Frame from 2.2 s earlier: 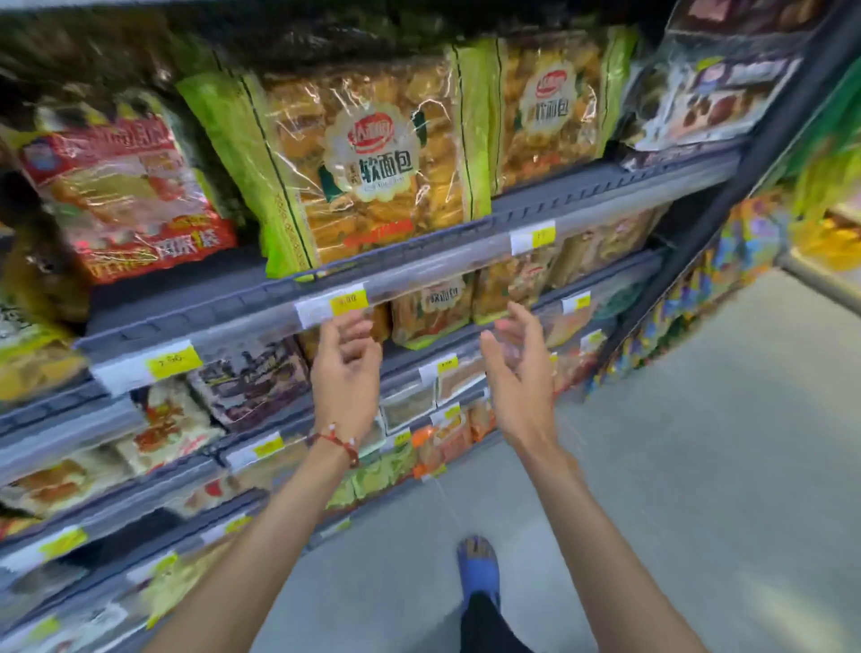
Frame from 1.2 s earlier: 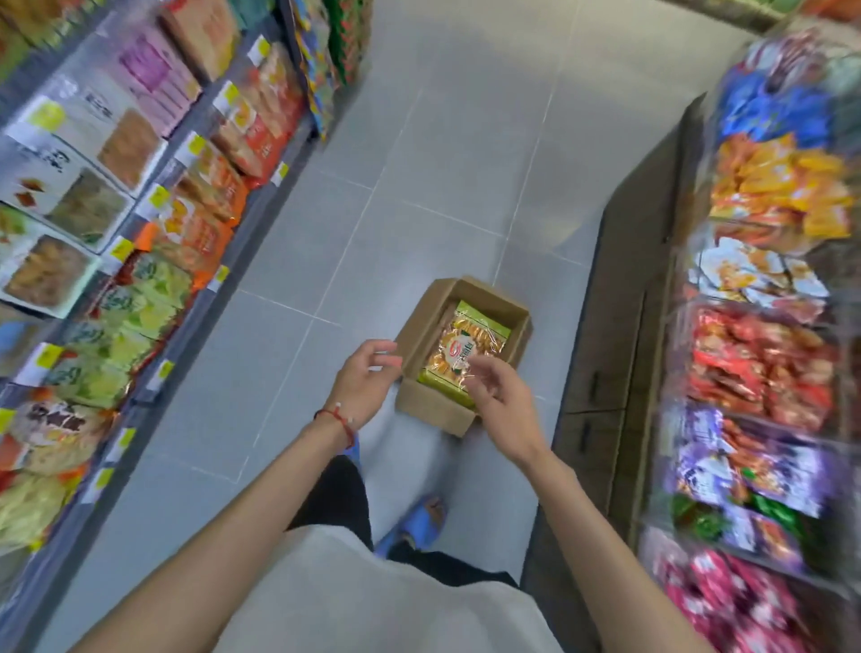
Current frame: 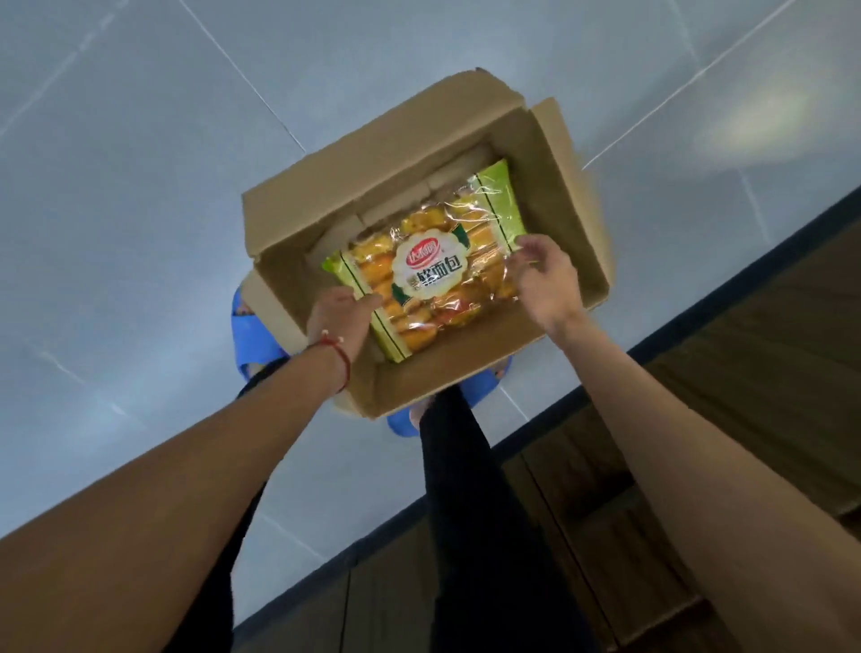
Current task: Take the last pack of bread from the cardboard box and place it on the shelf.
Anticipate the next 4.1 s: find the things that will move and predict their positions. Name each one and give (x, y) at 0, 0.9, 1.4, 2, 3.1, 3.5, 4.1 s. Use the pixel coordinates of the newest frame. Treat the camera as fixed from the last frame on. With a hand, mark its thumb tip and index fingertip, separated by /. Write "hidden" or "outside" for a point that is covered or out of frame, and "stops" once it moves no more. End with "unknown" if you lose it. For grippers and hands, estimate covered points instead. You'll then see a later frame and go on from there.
large green-edged pack of orange bread rolls: (430, 263) (420, 286) (82, 513) hidden hidden hidden hidden
left hand: (388, 292)/(368, 303) (369, 286)/(328, 281) outside unknown
right hand: (509, 259)/(513, 246) (502, 261)/(513, 239) (383, 481)/(433, 403) unknown

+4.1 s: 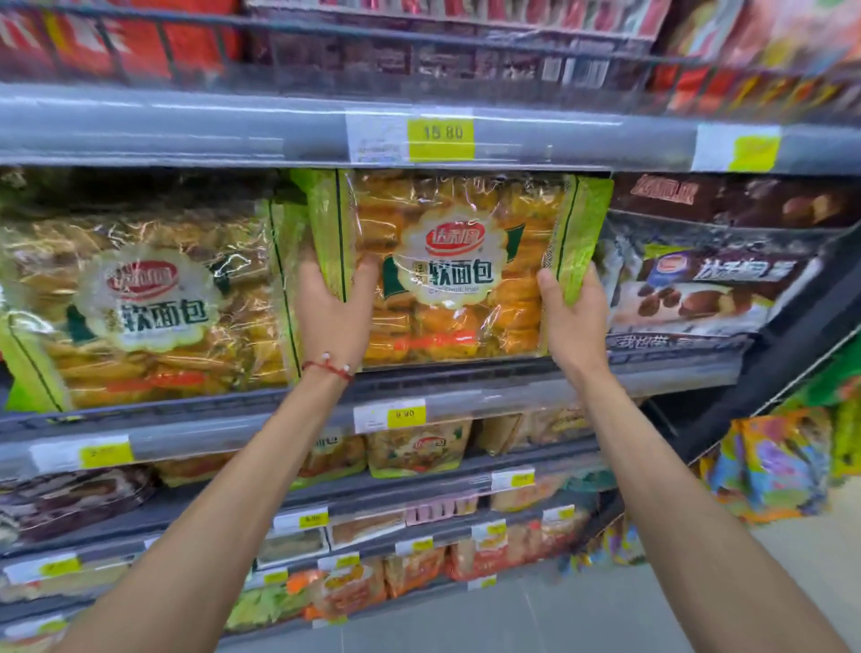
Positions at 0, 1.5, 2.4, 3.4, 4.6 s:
large green-edged pack of orange bread rolls: (455, 263) (466, 284) (474, 280) (467, 281) (464, 280)
left hand: (370, 253)/(321, 246) (407, 332)/(329, 298) (367, 271)/(344, 216) (364, 259)/(363, 213) (384, 342)/(330, 319)
right hand: (545, 268)/(550, 254) (528, 316)/(568, 279) (557, 277)/(573, 253) (537, 247)/(546, 221) (546, 330)/(559, 317)

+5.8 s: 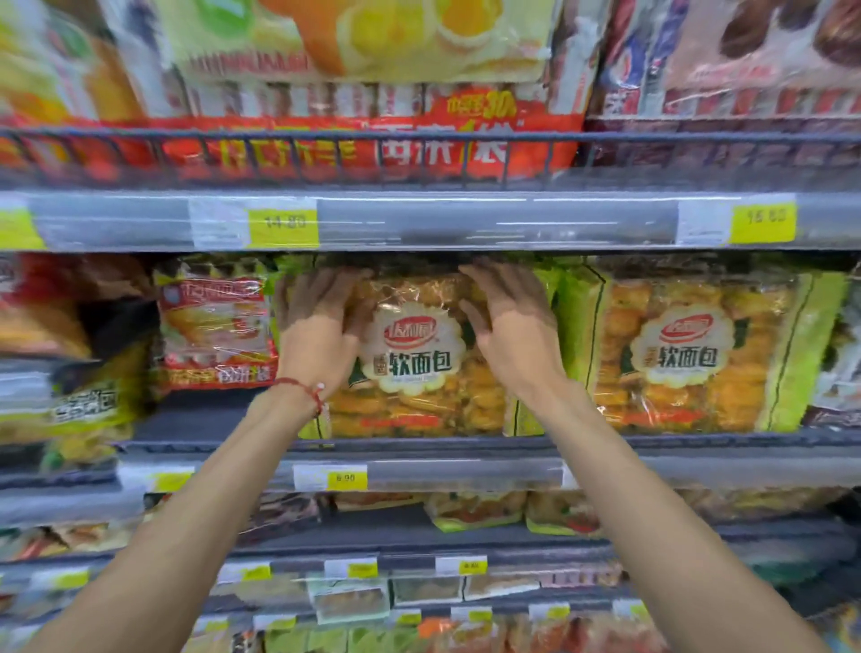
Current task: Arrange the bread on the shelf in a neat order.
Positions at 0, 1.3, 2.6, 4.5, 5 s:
large green-edged pack of orange bread rolls: (691, 347) (691, 347) (670, 344) (637, 345) (602, 313)
large green-edged pack of golden bread rolls: (413, 350) (419, 352) (388, 345) (359, 352) (357, 329)
left hand: (363, 303)/(359, 283) (298, 318)/(286, 313) (498, 384)/(398, 334) (453, 309)/(364, 315) (547, 515)/(544, 504)
right hand: (471, 302)/(472, 270) (546, 325)/(553, 318) (622, 378)/(702, 347) (652, 321)/(721, 326) (674, 514)/(662, 498)

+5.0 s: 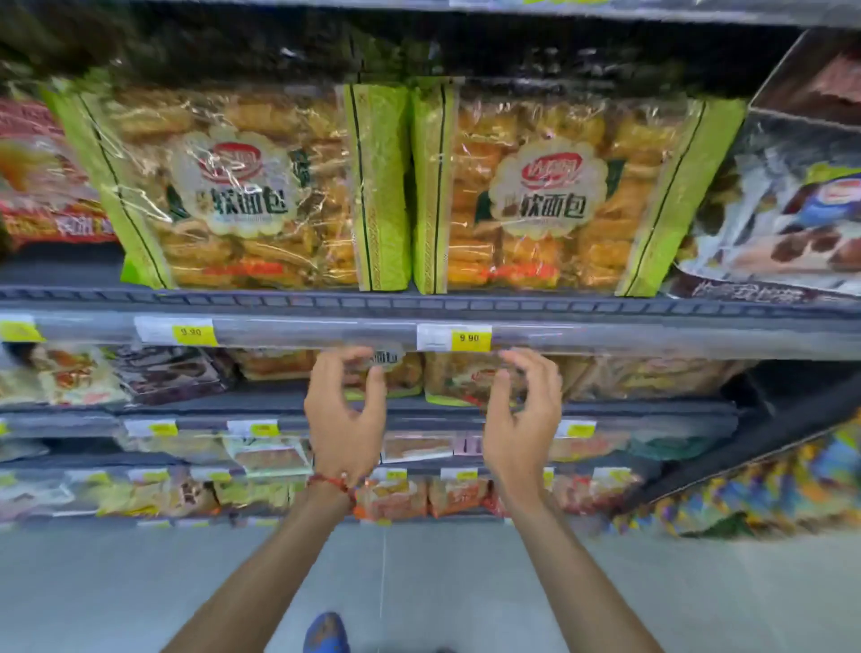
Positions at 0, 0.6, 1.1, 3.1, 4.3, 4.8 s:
small bread bag with green trim: (464, 378) (483, 372) (483, 369) (466, 374) stops
small bread bag with green trim: (390, 373) (390, 373) (390, 373) (361, 361) (365, 359) (371, 356)
left hand: (372, 365)/(371, 355) (448, 371)/(433, 364) (438, 351)/(436, 353) (315, 335)/(316, 333) (385, 364)/(339, 335) unknown
right hand: (507, 370)/(499, 355) (527, 375)/(534, 363) (535, 365)/(532, 369) (407, 347)/(407, 346) (482, 391)/(511, 382) unknown

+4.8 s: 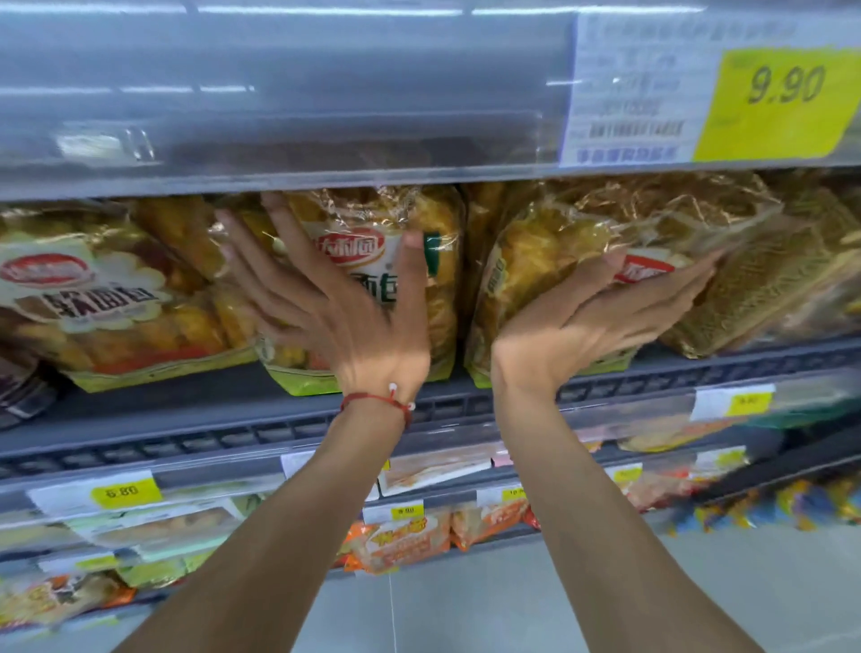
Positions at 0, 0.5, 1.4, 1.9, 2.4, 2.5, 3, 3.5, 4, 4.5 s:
small bread bag with green trim: (608, 281) (600, 275) (585, 290) stops
small bread bag with green trim: (350, 286) (364, 282) (278, 296) (278, 296) (278, 296) (278, 296) (278, 296) (314, 282) (324, 267) (332, 297)
small bread bag with yellow and brown trim: (108, 294) (108, 294) (158, 294) (159, 297) (136, 298) (147, 295) (122, 290) (137, 278) (107, 263) (64, 304)

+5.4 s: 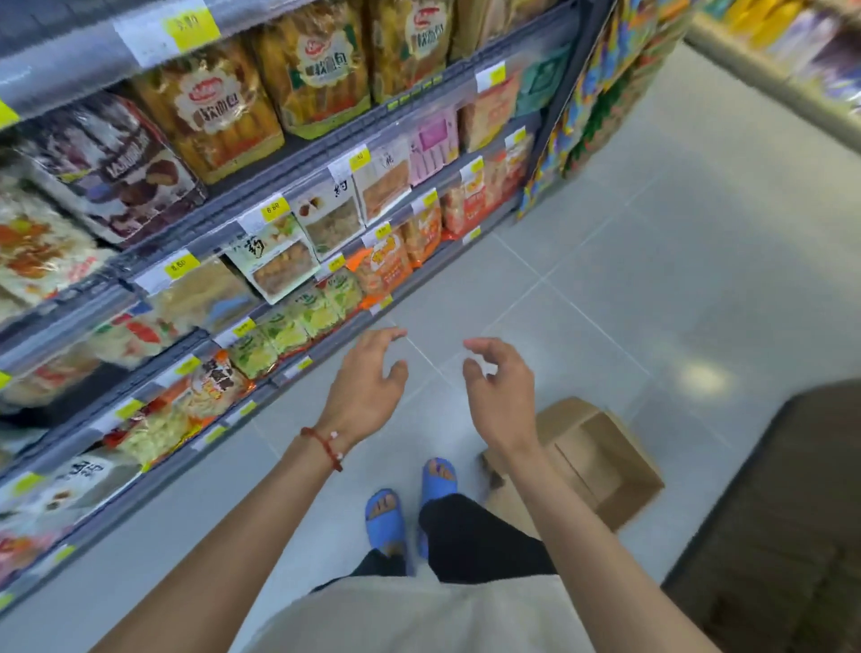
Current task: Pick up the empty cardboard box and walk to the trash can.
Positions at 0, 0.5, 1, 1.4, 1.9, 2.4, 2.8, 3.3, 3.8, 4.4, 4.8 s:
open cardboard box: (585, 469) (585, 469) (585, 469) (585, 469) (574, 473) (569, 472) (571, 463) (570, 480) outside outside outside
left hand: (403, 361)/(406, 329) (539, 482)/(540, 458) (589, 530)/(586, 512) (567, 509)/(560, 495) (539, 519)/(512, 506) (528, 514)/(503, 483) (510, 501)/(488, 457) (505, 527)/(457, 502) outside outside unknown
right hand: (472, 363)/(463, 344) (648, 520)/(636, 497) (715, 535)/(703, 520) (671, 493)/(658, 480) (637, 463)/(628, 437) (647, 475)/(629, 434) (657, 484)/(648, 430) (647, 461)/(657, 409) (574, 567)/(552, 496) outside outside

